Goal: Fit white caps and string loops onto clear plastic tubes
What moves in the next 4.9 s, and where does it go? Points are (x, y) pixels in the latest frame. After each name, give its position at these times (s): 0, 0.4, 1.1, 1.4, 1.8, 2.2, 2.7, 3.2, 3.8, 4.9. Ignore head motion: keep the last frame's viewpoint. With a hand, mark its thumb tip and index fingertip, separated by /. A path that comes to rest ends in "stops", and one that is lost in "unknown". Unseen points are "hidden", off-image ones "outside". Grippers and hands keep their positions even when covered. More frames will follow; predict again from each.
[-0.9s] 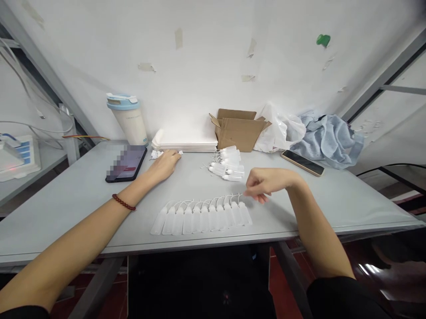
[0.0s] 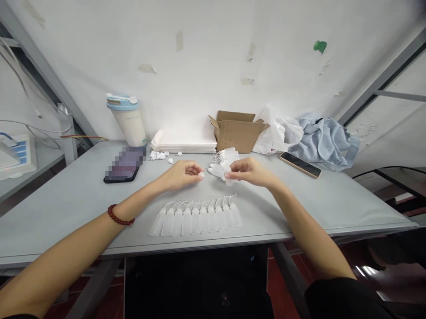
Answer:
clear plastic tube with string loop: (224, 173) (215, 181) (211, 179) (213, 176) stops
small white cap: (201, 175) (207, 177) (204, 177) (206, 175) (207, 173) (207, 174) (207, 174) (208, 175) (209, 174) (210, 177)
left hand: (205, 178)/(202, 175) (210, 180)/(211, 178) (208, 178)/(206, 183) (207, 177)/(209, 178) (210, 173)/(205, 183) (211, 176)/(210, 178) (211, 177)/(210, 177) (211, 180)/(207, 185) (211, 174)/(205, 187) (209, 182)/(204, 183)
right hand: (226, 177)/(230, 182) (208, 187)/(212, 189) (210, 184)/(209, 184) (214, 173)/(219, 187) (215, 172)/(217, 185) (215, 170)/(218, 183) (215, 169)/(219, 183) (215, 169)/(222, 182) (215, 173)/(212, 173) (215, 170)/(226, 180)

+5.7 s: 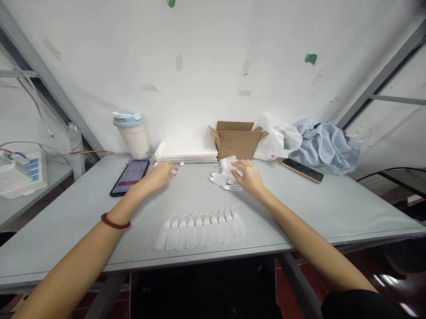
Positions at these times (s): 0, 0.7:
left hand: (170, 173)/(178, 171) (170, 179)/(173, 181)
right hand: (232, 169)/(228, 165) (242, 200)/(257, 205)

